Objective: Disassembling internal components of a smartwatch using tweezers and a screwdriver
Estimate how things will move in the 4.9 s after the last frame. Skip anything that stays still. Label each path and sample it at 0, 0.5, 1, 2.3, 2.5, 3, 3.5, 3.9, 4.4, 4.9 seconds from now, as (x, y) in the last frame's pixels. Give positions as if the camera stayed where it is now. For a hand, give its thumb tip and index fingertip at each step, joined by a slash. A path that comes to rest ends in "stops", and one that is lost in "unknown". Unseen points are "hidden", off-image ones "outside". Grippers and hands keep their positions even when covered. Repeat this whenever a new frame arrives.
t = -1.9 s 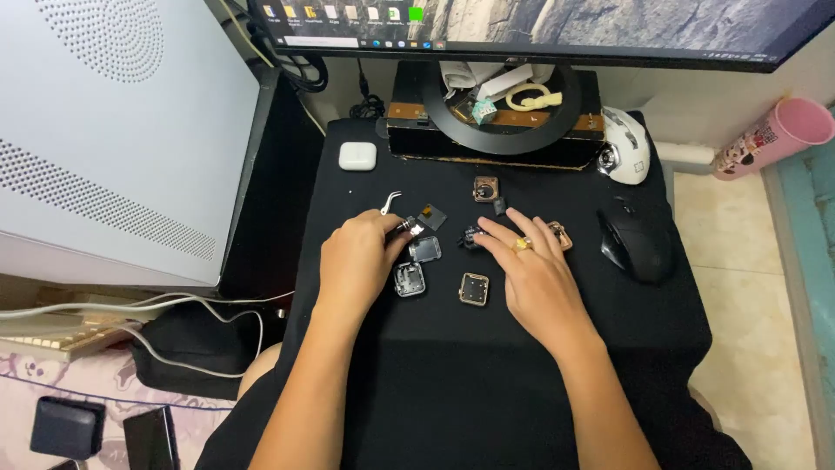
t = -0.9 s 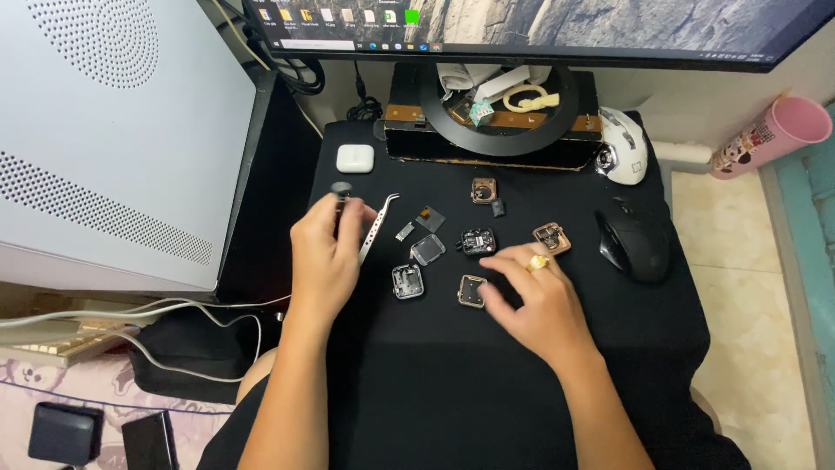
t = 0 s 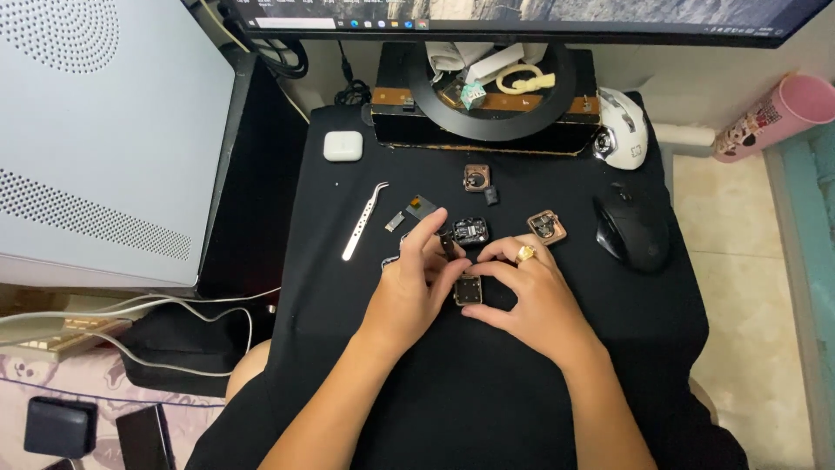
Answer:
dark precision screwdriver: (451, 249) (451, 249) (452, 248) (472, 260) (474, 262) (473, 259) (473, 260) (470, 256) (471, 260) (476, 262)
left hand: (461, 261)/(440, 209) (461, 262)/(444, 211) (460, 264)/(446, 214) (469, 272)/(485, 237) (467, 267)/(492, 238) (467, 271)/(484, 232) (471, 272)/(485, 235) (468, 269)/(481, 227) (471, 273)/(483, 235) (468, 272)/(491, 233)

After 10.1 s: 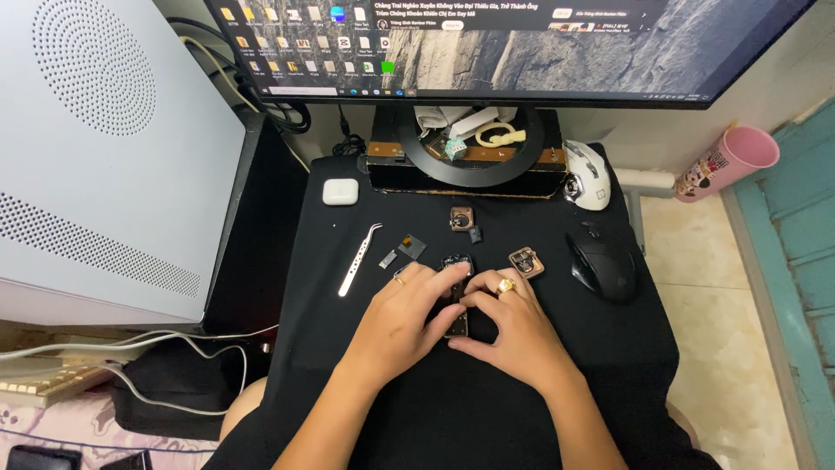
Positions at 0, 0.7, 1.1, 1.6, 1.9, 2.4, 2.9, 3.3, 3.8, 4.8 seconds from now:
dark precision screwdriver: (458, 290) (459, 289) (458, 289) (457, 289) (450, 288) (431, 264) (371, 246) (387, 283) (392, 294) (388, 263)
gray watch case: hidden hidden hidden hidden hidden hidden (397, 309) (392, 307) (393, 314) (438, 259)
black watch case with exposed internals: (457, 262) (457, 262) (457, 262) (457, 262) (457, 262) (457, 262) (457, 262) (454, 267) (456, 275) (478, 264)
left hand: (457, 304)/(466, 264) (456, 303)/(468, 262) (454, 303)/(465, 262) (455, 308)/(461, 266) (453, 303)/(454, 256) (431, 294)/(431, 266) (391, 266)/(382, 243) (390, 335)/(384, 287) (383, 328)/(382, 301) (397, 284)/(385, 265)
right hand: (453, 342)/(465, 314) (452, 343)/(465, 315) (452, 343)/(464, 313) (450, 341)/(460, 311) (452, 342)/(461, 312) (452, 342)/(461, 314) (453, 344)/(460, 312) (464, 290)/(459, 264) (459, 295)/(462, 274) (479, 279)/(484, 266)

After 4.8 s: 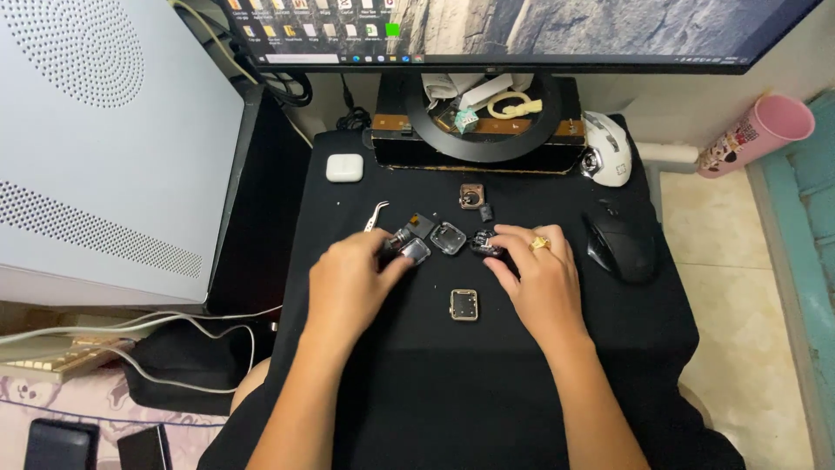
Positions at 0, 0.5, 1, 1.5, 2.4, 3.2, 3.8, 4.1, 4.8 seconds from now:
dark precision screwdriver: (394, 243) (400, 242) (418, 248) (422, 259) (393, 229) (380, 222) (341, 212) (319, 217) (360, 223)
detached watch screen: (415, 251) (409, 249) (441, 262) (460, 276) (496, 228) stops
rose gold watch case with round opening: (471, 196) (471, 196) (471, 196) (471, 196) (471, 196) (470, 196) (433, 206) (398, 252) (405, 236)
left hand: (404, 265)/(392, 245) (407, 264)/(400, 257) (441, 262)/(440, 279) (451, 277)/(443, 278) (406, 237)/(420, 252) (393, 233)/(400, 239) (363, 212)/(373, 223) (339, 211)/(356, 230) (376, 233)/(378, 228)
right hand: (488, 259)/(494, 246) (490, 256)/(496, 244) (476, 268)/(479, 243) (464, 283)/(465, 253) (524, 275)/(519, 243) (479, 209)/(477, 185) (439, 217)/(447, 219) (400, 265)/(412, 263) (403, 255)/(416, 246)

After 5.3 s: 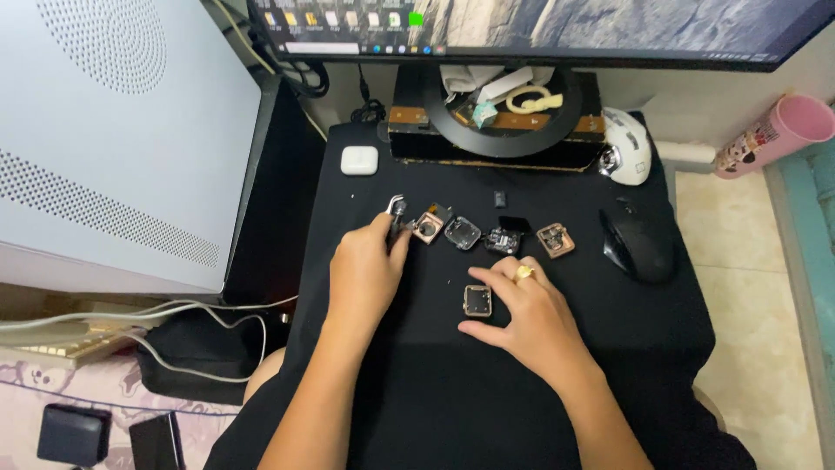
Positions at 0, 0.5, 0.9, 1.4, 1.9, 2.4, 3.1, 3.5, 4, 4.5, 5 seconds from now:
dark precision screwdriver: (397, 219) (382, 227) (373, 226) (435, 239) (441, 243) (446, 244) (469, 261) (460, 254) (466, 258) stops
left hand: (403, 238)/(397, 233) (409, 239)/(407, 233) (398, 233)/(396, 212) (446, 259)/(414, 203) (452, 258)/(425, 204) (454, 261)/(437, 205) (467, 276)/(478, 229) (459, 271)/(459, 215) (460, 273)/(471, 224) (469, 274)/(481, 232) (473, 273)/(478, 229)
right hand: (467, 325)/(473, 277) (471, 315)/(482, 276) (516, 265)/(522, 224) (478, 311)/(481, 280) (464, 309)/(475, 279) (479, 304)/(477, 280) stops

